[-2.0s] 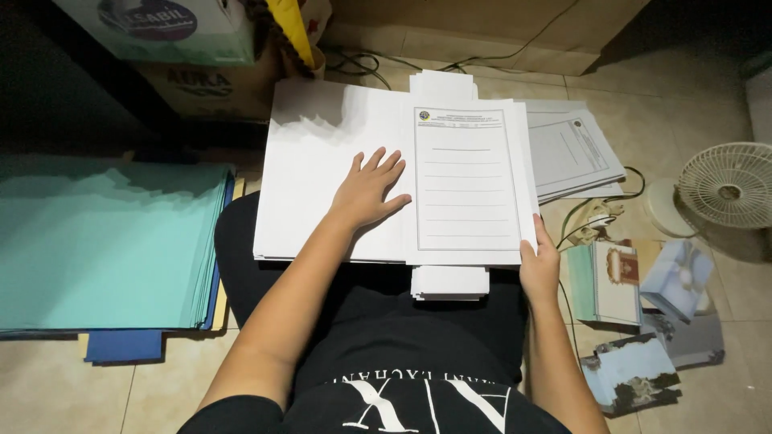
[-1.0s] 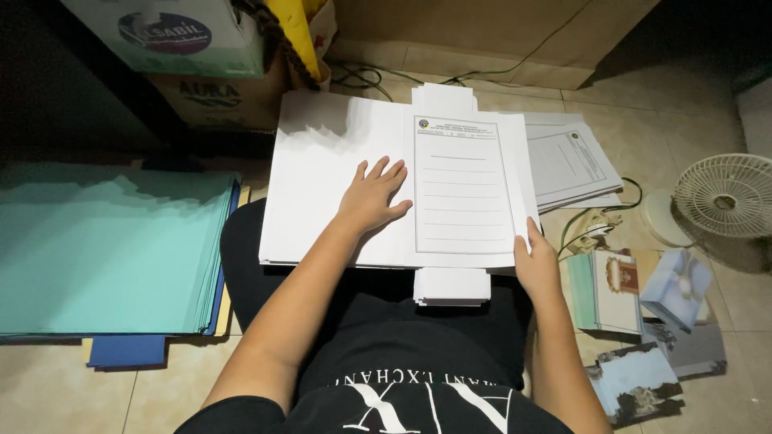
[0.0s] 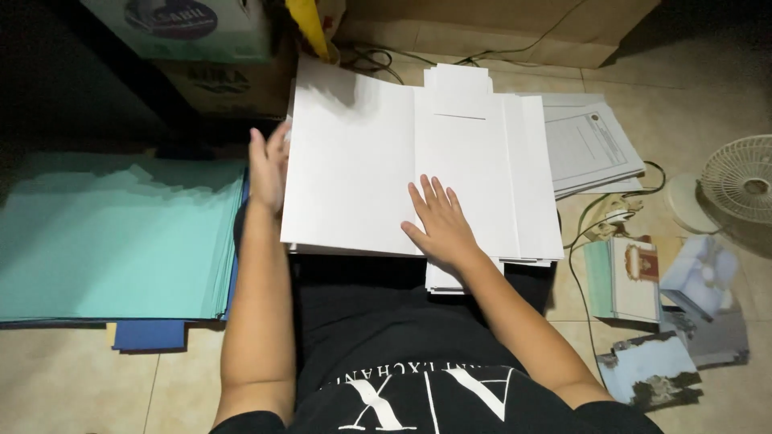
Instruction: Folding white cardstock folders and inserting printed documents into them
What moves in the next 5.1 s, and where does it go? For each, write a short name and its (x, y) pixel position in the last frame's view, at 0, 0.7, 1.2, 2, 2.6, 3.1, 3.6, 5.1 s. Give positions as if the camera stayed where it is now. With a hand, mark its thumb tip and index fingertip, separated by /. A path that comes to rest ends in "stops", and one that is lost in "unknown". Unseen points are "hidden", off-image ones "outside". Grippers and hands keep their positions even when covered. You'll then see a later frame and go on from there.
left hand: (249, 132)/(290, 121) (377, 159)/(368, 138) (380, 160)/(370, 137) (424, 163)/(409, 138) (422, 167)/(410, 136) (423, 161)/(412, 136) (421, 162)/(409, 136) (424, 168)/(414, 137)
right hand: (400, 224)/(411, 187) (388, 155)/(405, 127) (408, 174)/(421, 148) (486, 201)/(511, 180) (499, 125)/(514, 103) (491, 251)/(504, 200) (405, 280)/(403, 213) (430, 103)/(436, 77)

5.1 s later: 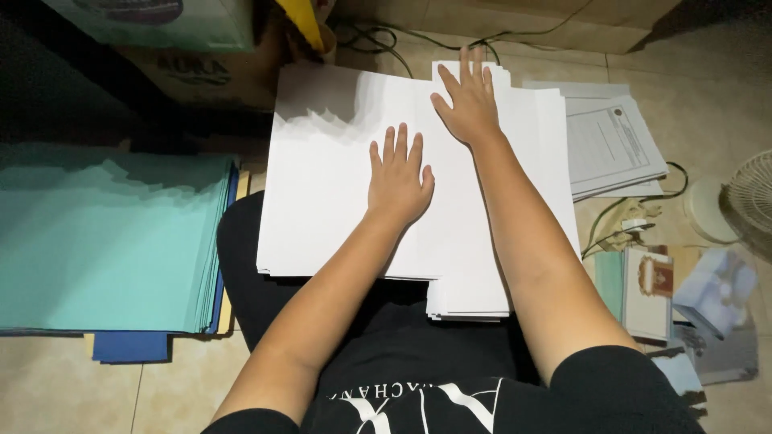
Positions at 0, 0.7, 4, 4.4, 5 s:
left hand: (426, 171)/(415, 136) (427, 167)/(416, 139) (437, 164)/(436, 137) (430, 160)/(427, 133) (388, 148)/(393, 120)
right hand: (434, 96)/(442, 66) (497, 120)/(523, 106) unknown

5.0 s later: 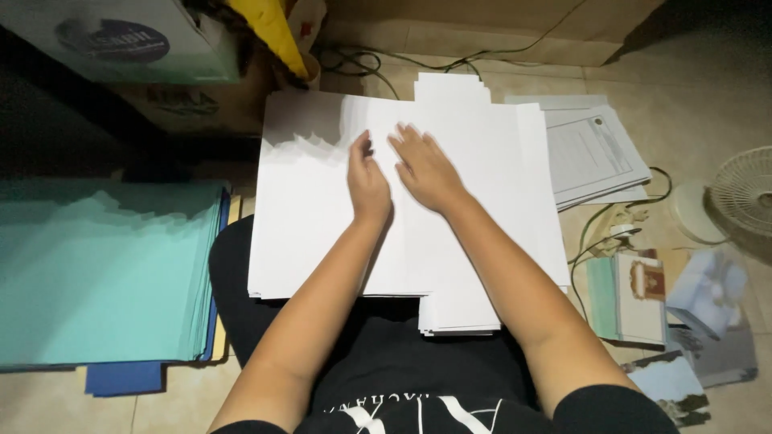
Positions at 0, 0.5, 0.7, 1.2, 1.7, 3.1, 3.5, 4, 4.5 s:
left hand: (369, 160)/(372, 133) (408, 174)/(407, 152) (427, 174)/(414, 143) (429, 123)/(411, 92) (439, 173)/(427, 141) (442, 168)/(428, 142) (439, 167)/(427, 141) (437, 168)/(426, 142) (420, 183)/(422, 167)
right hand: (401, 164)/(395, 136) (497, 166)/(516, 145) (499, 183)/(515, 160) (507, 189)/(522, 162) (517, 183)/(520, 166) (550, 199)/(545, 200) (567, 220)/(571, 221) (587, 212)/(584, 210) (629, 218)/(638, 195)

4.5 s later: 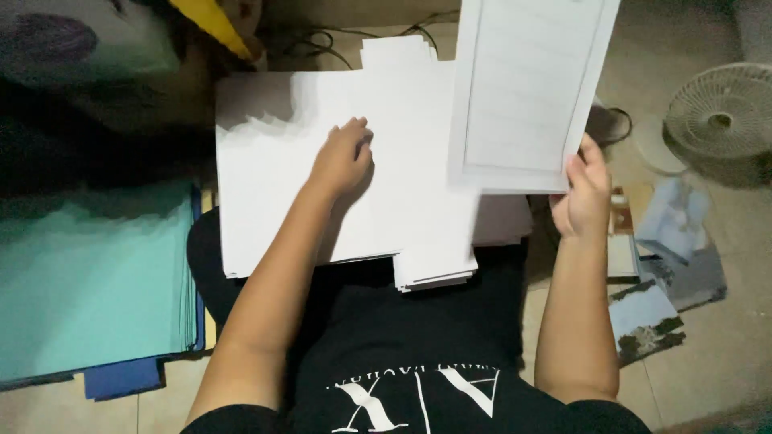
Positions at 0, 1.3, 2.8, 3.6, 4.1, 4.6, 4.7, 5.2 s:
white cardstock folder with printed cover: (528, 87) (436, 155) (358, 164) (363, 166) (366, 165) (366, 166) (364, 165) (361, 162)
left hand: (367, 151)/(369, 136) (382, 195)/(369, 154) (185, 137)/(222, 109) (333, 143)/(334, 122) (359, 146)/(355, 124) (365, 145)/(358, 121) stops
right hand: (572, 158)/(578, 134) (501, 197)/(507, 174) (364, 221)/(362, 185) (355, 143)/(348, 117) (383, 157)/(382, 131) (484, 209)/(473, 167) (488, 215)/(473, 170) (466, 160)/(472, 139)

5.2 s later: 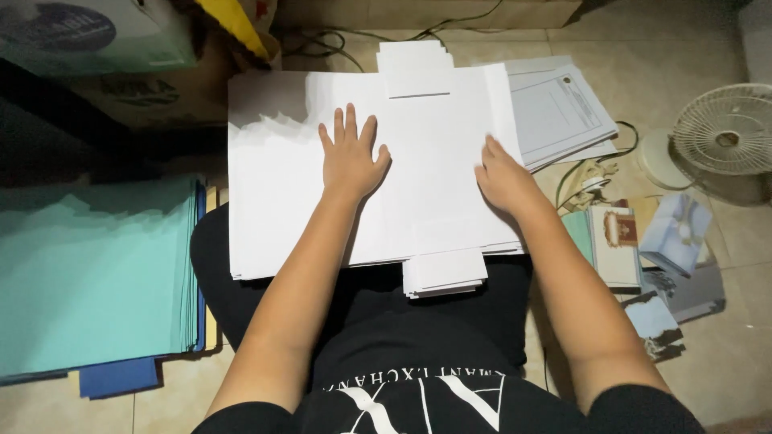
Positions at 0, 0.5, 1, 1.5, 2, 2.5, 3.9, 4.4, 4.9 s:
left hand: (382, 149)/(372, 120) (381, 148)/(367, 122) (378, 142)/(364, 119) (377, 142)/(364, 121) (377, 143)/(364, 120) (377, 145)/(365, 120) (374, 142)/(356, 119) (369, 144)/(353, 121) (366, 142)/(353, 122)
right hand: (483, 169)/(489, 147) (466, 109)/(475, 82) (471, 251)/(473, 196) (460, 249)/(465, 257) (433, 223)/(449, 195) (406, 166)/(424, 135) (473, 141)/(501, 120) (394, 136)/(412, 104) (454, 91)/(480, 72)

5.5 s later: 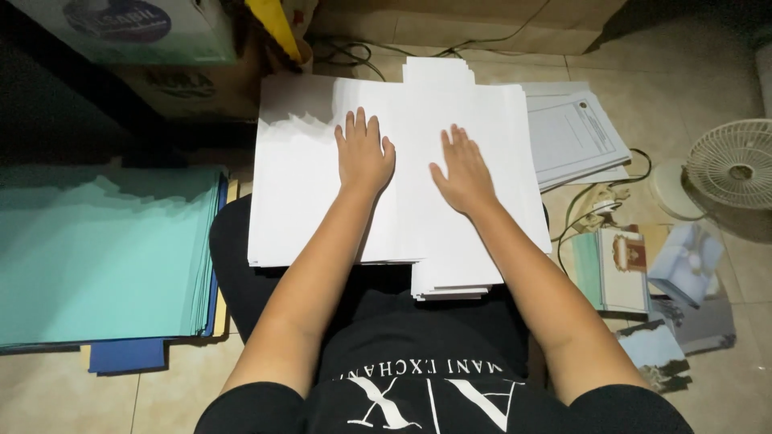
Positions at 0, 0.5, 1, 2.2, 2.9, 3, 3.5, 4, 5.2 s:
left hand: (384, 140)/(374, 121) (384, 143)/(372, 121) (386, 141)/(376, 122) (394, 130)/(381, 101) (394, 129)/(381, 99) (394, 128)/(381, 99) (393, 128)/(379, 99) (393, 130)/(379, 101) (378, 123)/(365, 104)
right hand: (432, 163)/(447, 133) (422, 97)/(434, 71) (482, 127)/(506, 112) (479, 133)/(506, 112) (477, 134)/(501, 113) (476, 135)/(502, 114) (477, 134)/(502, 113) (478, 134)/(500, 113) (445, 100)/(467, 83)

